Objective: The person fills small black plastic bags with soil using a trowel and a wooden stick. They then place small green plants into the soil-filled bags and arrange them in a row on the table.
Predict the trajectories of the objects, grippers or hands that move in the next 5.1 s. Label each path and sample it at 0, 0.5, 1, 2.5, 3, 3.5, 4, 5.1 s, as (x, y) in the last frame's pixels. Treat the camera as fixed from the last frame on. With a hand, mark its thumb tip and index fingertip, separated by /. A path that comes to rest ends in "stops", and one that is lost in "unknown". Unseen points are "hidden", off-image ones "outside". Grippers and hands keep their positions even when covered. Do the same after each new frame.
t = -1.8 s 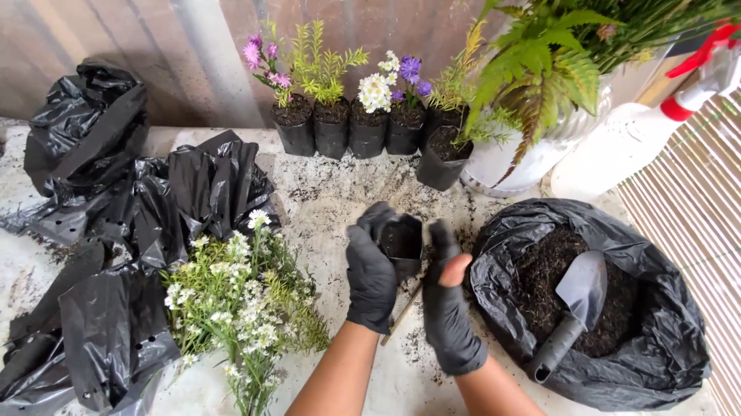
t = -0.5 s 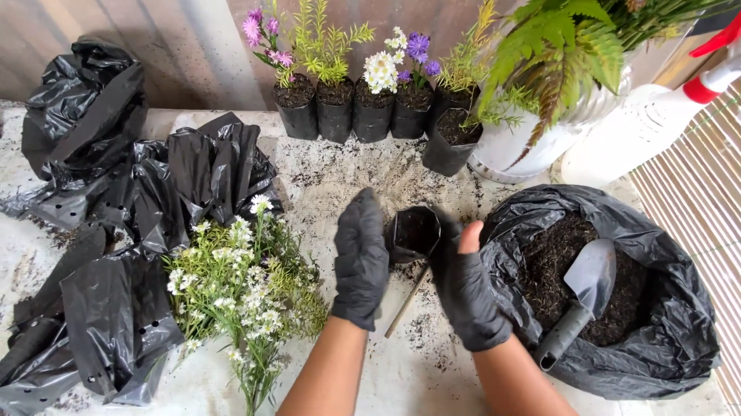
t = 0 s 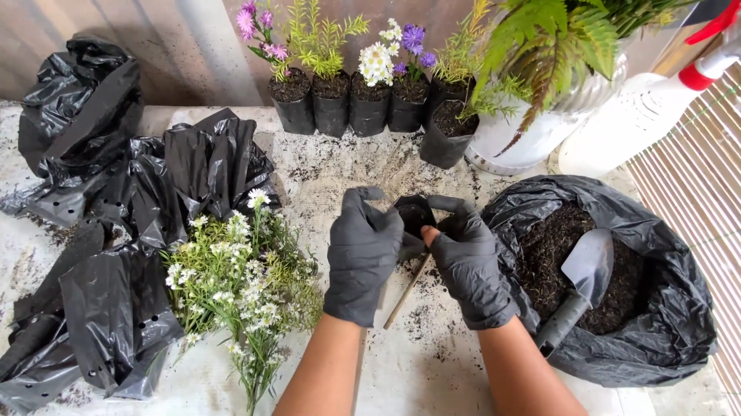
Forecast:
small black plastic planting bag: (413, 223) (413, 236) (414, 236) (413, 228) (423, 229) (422, 235) (412, 227) (415, 226)
thin wooden stick: (408, 290) (408, 290) hidden (452, 215) (507, 198) (493, 212) (474, 185) (477, 195)
left hand: (395, 214)/(383, 204) (389, 224)/(379, 204) (394, 239)/(397, 217) (416, 250)/(419, 236) (395, 252)/(413, 240) (410, 217)/(396, 204) (397, 220)/(377, 215) (396, 234)/(397, 208)
right hand: (416, 227)/(425, 199) (421, 294)/(411, 276) (498, 281)/(476, 258) (454, 214)/(458, 174) (524, 185)/(550, 155) (511, 194)/(524, 161) (500, 177)/(507, 156) (503, 184)/(523, 158)

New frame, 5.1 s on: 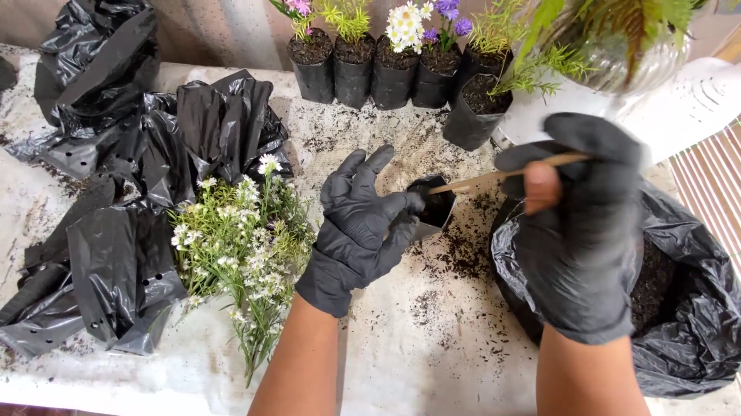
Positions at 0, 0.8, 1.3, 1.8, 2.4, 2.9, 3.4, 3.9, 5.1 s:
small black plastic planting bag: (431, 207) (423, 210) (422, 196) (425, 206) (432, 208) (436, 211) (449, 213) (481, 210) (480, 214)
thin wooden stick: (507, 174) (460, 279) (469, 297) stops
black garden trowel: (646, 280) (646, 280) (646, 280) (646, 280) outside (708, 355) (695, 336) (705, 306) outside
left hand: (410, 214)/(413, 186) (393, 205)/(377, 156) (455, 224)/(411, 180) (451, 228)/(414, 174) (459, 230)/(422, 177) (456, 237)/(426, 179) (472, 237)/(443, 187) (503, 231)/(477, 190) (504, 236)/(472, 187)
right hand: (541, 163)/(568, 134) (511, 213)/(497, 222) (405, 214)/(416, 204) (526, 204)/(514, 173) outside (717, 373)/(733, 361) (702, 359)/(714, 354) (717, 331)/(725, 321) (740, 333)/outside

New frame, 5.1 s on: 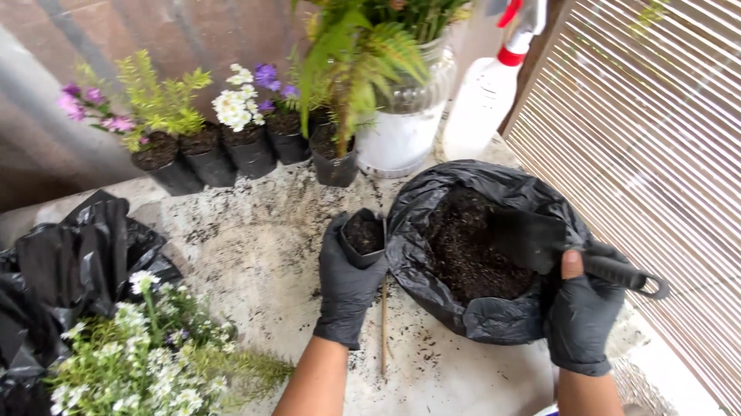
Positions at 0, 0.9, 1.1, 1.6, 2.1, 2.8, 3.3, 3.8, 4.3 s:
black garden trowel: (562, 252) (515, 223) (464, 212) (400, 225) (514, 221) (539, 263) (513, 231) (428, 219) (549, 227)
left hand: (393, 247)/(351, 215) (381, 242)/(353, 215) (391, 244)/(358, 219) (375, 245)/(358, 224) (382, 242)/(351, 220) (382, 248)/(352, 219) (385, 248)/(352, 217) (382, 243)/(354, 220) (394, 245)/(354, 220)
right hand: (573, 253)/(591, 253) (542, 217)/(546, 218) (482, 192)/(493, 184) (417, 222)/(422, 209) (532, 225)/(564, 213) (559, 260)/(559, 252) (545, 223)/(548, 231) (436, 207)/(450, 195) (564, 227)/(604, 224)

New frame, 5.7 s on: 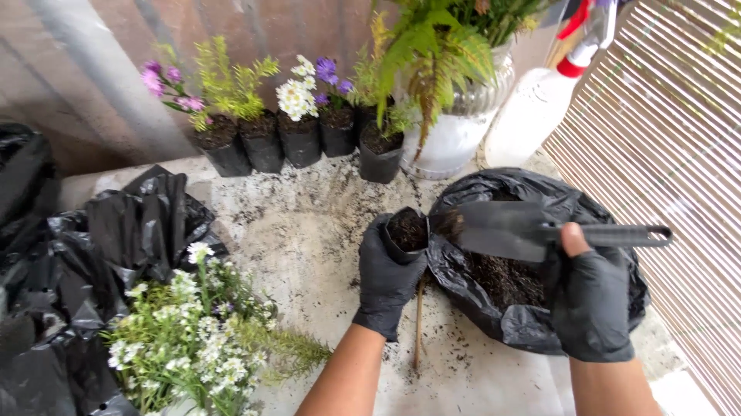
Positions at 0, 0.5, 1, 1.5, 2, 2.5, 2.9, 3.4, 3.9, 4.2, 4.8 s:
black garden trowel: (538, 232) (505, 227) (523, 227) (610, 296) (590, 275) (538, 235) (499, 229) (513, 233) (501, 234) (556, 240) (581, 278)
right hand: (568, 228)/(572, 227) (511, 234)/(535, 216) (535, 234)/(564, 218) (636, 286)/(647, 279) (614, 275)/(611, 271) (567, 231)/(576, 227) (512, 234)/(529, 211) (525, 241)/(551, 225) (510, 241)/(536, 228) (570, 253)/(600, 239) (602, 278)/(604, 272)

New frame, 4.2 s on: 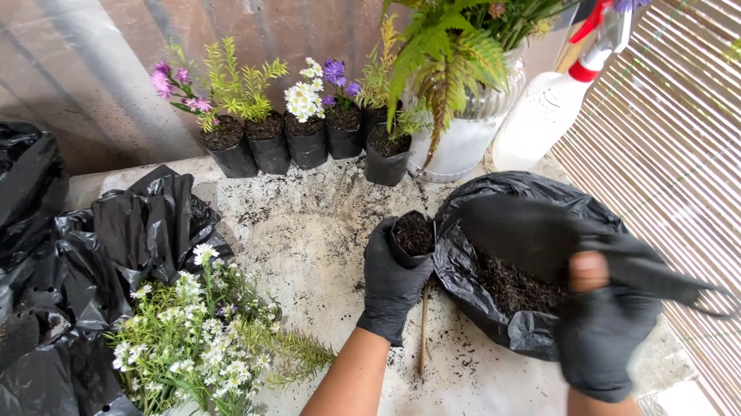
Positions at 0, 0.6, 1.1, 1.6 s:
black garden trowel: (567, 246) (590, 284) (600, 265) (517, 233)
right hand: (581, 260)/(613, 246) (612, 285)/(614, 279) (631, 263)/(635, 261) (529, 238)/(538, 223)

